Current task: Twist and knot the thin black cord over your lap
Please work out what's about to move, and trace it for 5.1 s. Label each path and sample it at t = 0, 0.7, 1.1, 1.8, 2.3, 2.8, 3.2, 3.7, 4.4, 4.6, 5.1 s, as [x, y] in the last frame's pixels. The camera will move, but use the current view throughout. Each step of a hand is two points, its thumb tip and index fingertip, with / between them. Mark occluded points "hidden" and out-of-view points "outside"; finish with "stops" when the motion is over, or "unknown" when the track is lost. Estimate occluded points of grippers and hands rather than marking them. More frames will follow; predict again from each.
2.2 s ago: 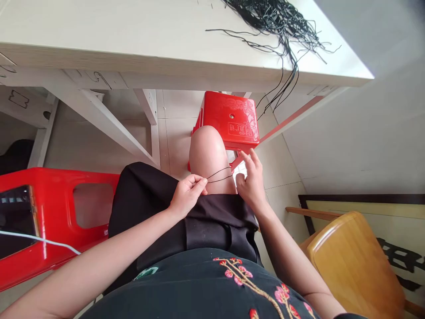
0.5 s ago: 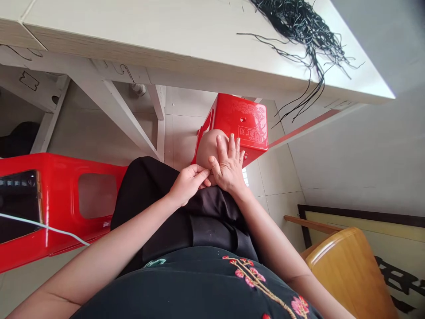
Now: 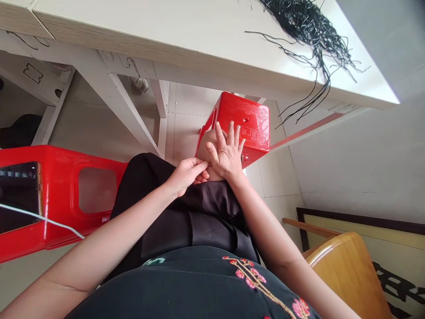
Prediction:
thin black cord: [210, 165] [208, 160] [207, 157] [204, 157] [206, 151] [209, 149] [208, 144] [207, 146] stops
left hand: [212, 162]/[208, 169] [209, 158]/[205, 165] [208, 155]/[203, 163] [207, 154]/[201, 161] [209, 148]/[204, 156] [210, 144]/[205, 151] [211, 139]/[205, 147] [207, 144]/[205, 146] [205, 149]/[205, 144] [204, 151]/[203, 145] [204, 145]/[202, 153]
right hand: [207, 144]/[217, 123] [203, 137]/[214, 117] [202, 134]/[213, 114] [200, 134]/[212, 114] [201, 129]/[213, 110] [203, 124]/[216, 109] [202, 120]/[216, 112] [203, 119]/[214, 115] [202, 119]/[215, 113] [203, 119]/[217, 111] [206, 121]/[221, 110]

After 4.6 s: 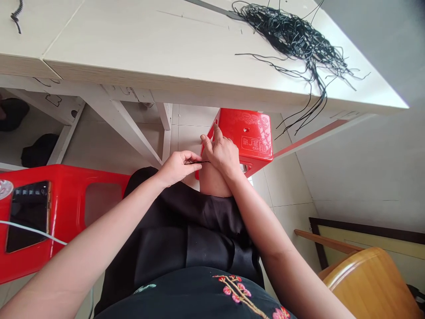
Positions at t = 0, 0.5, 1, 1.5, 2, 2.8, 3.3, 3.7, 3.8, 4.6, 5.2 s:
left hand: [204, 166]/[203, 160] [204, 161]/[202, 168] [202, 161]/[201, 164] [202, 162]/[200, 165] [202, 164]/[200, 165] [203, 162]/[201, 170] [204, 164]/[202, 169] stops
right hand: [202, 136]/[216, 126] [204, 137]/[219, 124] [204, 137]/[219, 125] [204, 138]/[219, 126] [204, 139]/[218, 127] [204, 139]/[218, 128] [206, 139]/[219, 129] [206, 139]/[216, 132] [206, 139]/[215, 133] [207, 140]/[213, 141] [208, 140]/[214, 142]

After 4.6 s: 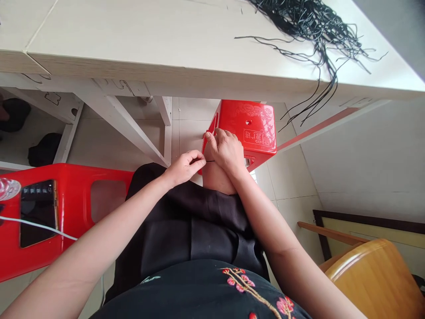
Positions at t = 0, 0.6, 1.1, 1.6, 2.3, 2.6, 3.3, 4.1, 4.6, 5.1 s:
left hand: [206, 162]/[204, 166] [207, 165]/[205, 167] [207, 167]/[206, 167] [207, 164]/[206, 167] [206, 160]/[205, 167] [207, 164]/[206, 164] [206, 161]/[205, 167] [208, 162]/[208, 167] [212, 164]/[212, 160] [220, 167]/[217, 163]
right hand: [207, 135]/[214, 136] [209, 135]/[215, 137] [209, 134]/[214, 137] [209, 135]/[214, 139] [209, 136]/[214, 136] [208, 136]/[213, 137] [209, 135]/[214, 134] [211, 134]/[215, 135] [215, 132]/[214, 134] [214, 132]/[216, 124]

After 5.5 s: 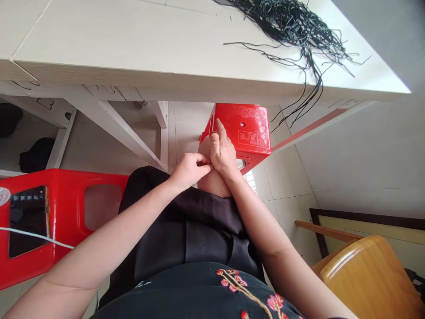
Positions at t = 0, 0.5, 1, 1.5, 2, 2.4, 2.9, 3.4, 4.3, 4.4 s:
thin black cord: [211, 164] [226, 167] [218, 182] [216, 188] [232, 183] [237, 177] [226, 184] [217, 186] [231, 195] [231, 194]
left hand: [212, 167]/[212, 167] [215, 164]/[212, 166] [218, 185]/[214, 187] [218, 191]/[216, 192] [217, 189]/[213, 191] [215, 188]/[210, 190] [216, 186]/[209, 190] [217, 189]/[211, 192] [223, 194]/[218, 197] [222, 193]/[217, 195]
right hand: [212, 134]/[216, 120] [232, 144]/[224, 139] [219, 184]/[220, 189] [219, 191]/[221, 195] [252, 183]/[253, 187] [272, 170]/[274, 171] [241, 186]/[239, 183] [224, 186]/[222, 186] [239, 214]/[238, 217] [241, 217]/[240, 220]

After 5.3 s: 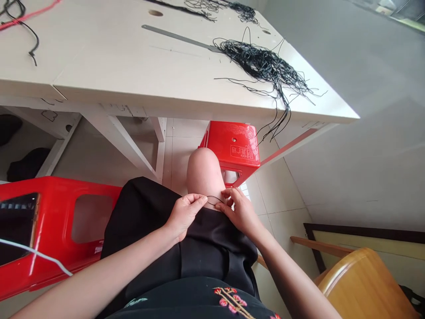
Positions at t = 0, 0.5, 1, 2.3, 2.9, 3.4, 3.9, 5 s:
thin black cord: [214, 199] [210, 204] [219, 193] [214, 195] [214, 194] [213, 194] [205, 192] [210, 176]
left hand: [209, 198]/[206, 201] [209, 199]/[206, 203] [206, 195]/[203, 201] [215, 194]/[212, 197] [213, 193]/[210, 197] [212, 192]/[210, 197] [208, 191]/[208, 196] [212, 173]/[209, 178]
right hand: [216, 204]/[220, 196] [218, 210]/[219, 216] [240, 180]/[241, 183] [206, 208]/[217, 183] [206, 205]/[218, 179] [210, 200]/[218, 176] [206, 184]/[216, 162] [205, 153]/[217, 134]

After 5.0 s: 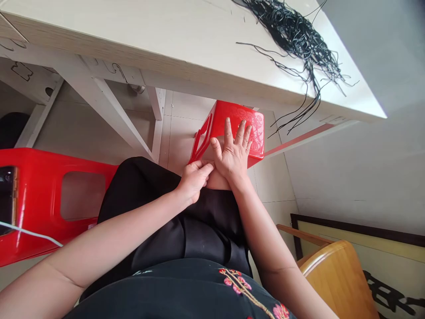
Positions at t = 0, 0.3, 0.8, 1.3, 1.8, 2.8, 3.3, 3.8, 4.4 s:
thin black cord: [214, 167] [214, 164] hidden hidden hidden [205, 154] [202, 156] stops
left hand: [218, 164]/[214, 169] [216, 161]/[212, 166] [212, 155]/[206, 159] [211, 152]/[204, 156] [209, 150]/[201, 153] [202, 157]/[201, 156] [197, 157]/[196, 157] [193, 157]/[194, 156] [193, 156]/[194, 153]
right hand: [212, 140]/[227, 120] [209, 135]/[223, 116] [204, 128]/[218, 113] [202, 125]/[215, 113] [199, 124]/[212, 119] stops

